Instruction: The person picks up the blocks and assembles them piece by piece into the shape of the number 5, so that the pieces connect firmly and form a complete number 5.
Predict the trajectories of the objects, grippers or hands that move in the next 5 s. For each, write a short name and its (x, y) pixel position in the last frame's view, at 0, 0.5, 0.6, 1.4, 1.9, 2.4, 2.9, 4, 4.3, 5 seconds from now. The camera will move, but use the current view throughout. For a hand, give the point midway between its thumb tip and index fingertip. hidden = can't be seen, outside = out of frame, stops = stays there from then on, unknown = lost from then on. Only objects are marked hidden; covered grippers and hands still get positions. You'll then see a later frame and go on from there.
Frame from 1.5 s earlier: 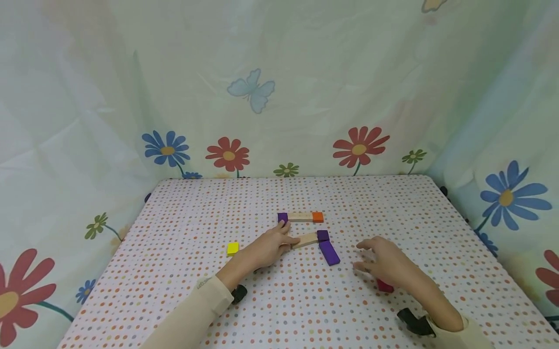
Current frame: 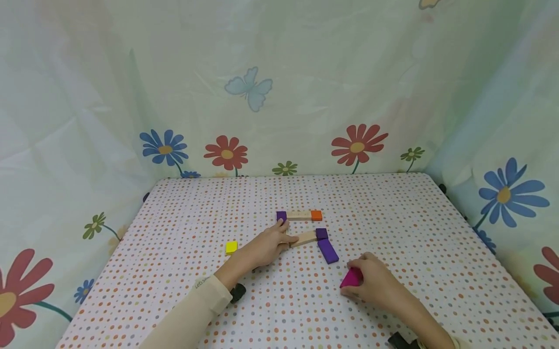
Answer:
magenta rectangular block: (352, 279) (350, 280) (350, 280) (338, 277) (333, 274) stops
right hand: (356, 278) (366, 277) (366, 279) (352, 278) (347, 275) (345, 274) (346, 267) (331, 232) (332, 234) (334, 240)

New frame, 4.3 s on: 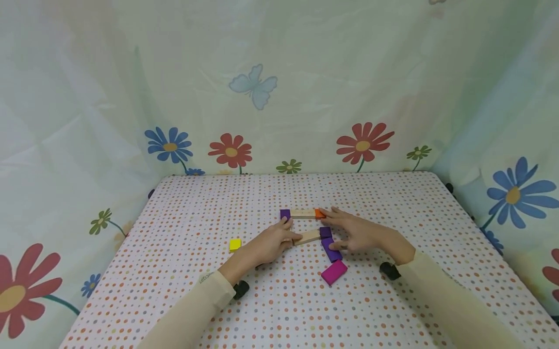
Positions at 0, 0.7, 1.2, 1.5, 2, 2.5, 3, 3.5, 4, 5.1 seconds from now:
yellow square block: (235, 245) (235, 245) (235, 245) (235, 245) (235, 245) (236, 243) (236, 244) (236, 240) (247, 252) (273, 276)
left hand: (309, 241) (309, 240) (309, 241) (310, 236) (278, 222) (257, 244) (255, 247) (256, 242) (266, 256) (291, 282)

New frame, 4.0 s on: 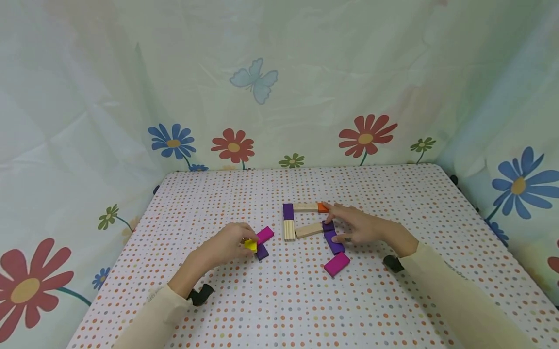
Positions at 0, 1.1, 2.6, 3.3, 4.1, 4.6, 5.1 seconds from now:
yellow square block: (251, 245) (276, 269) stops
magenta rectangular block: (264, 236) (264, 236) (264, 233) (279, 234) (301, 266) stops
left hand: (269, 249) (294, 274) (281, 233) (297, 235) (319, 268) (310, 266) (310, 267)

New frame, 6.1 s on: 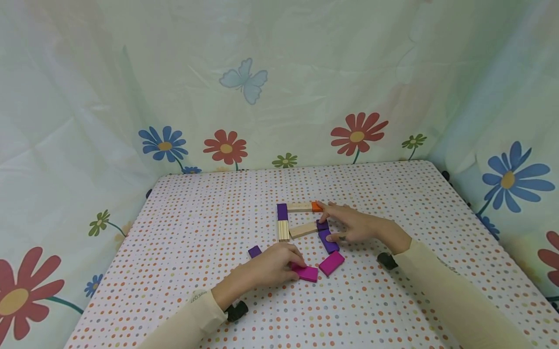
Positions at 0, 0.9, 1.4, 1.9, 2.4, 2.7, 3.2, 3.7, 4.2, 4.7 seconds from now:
yellow square block: (271, 270) (271, 270) (271, 270) (271, 270) (271, 270) (271, 270) (271, 268) (270, 269) (279, 266) (284, 268)
left hand: (316, 274) (321, 275) (322, 276) (323, 277) (307, 259) (293, 266) (291, 273) (288, 273) (296, 268) (296, 270)

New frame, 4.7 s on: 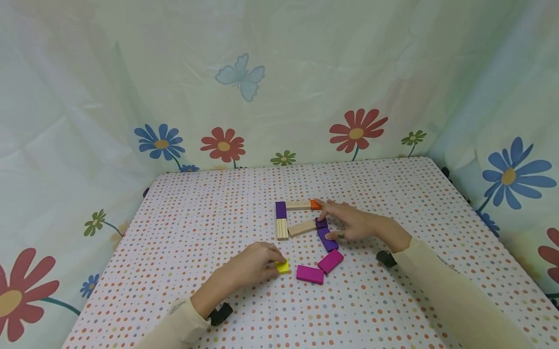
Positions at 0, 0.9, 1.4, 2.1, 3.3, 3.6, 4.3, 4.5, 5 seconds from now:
small dark purple block: (254, 251) (254, 251) (254, 251) (256, 256) (274, 261) stops
left hand: (295, 268) (302, 270) (286, 250) (274, 259) (293, 265) (297, 266) (302, 270) (303, 269) (300, 263)

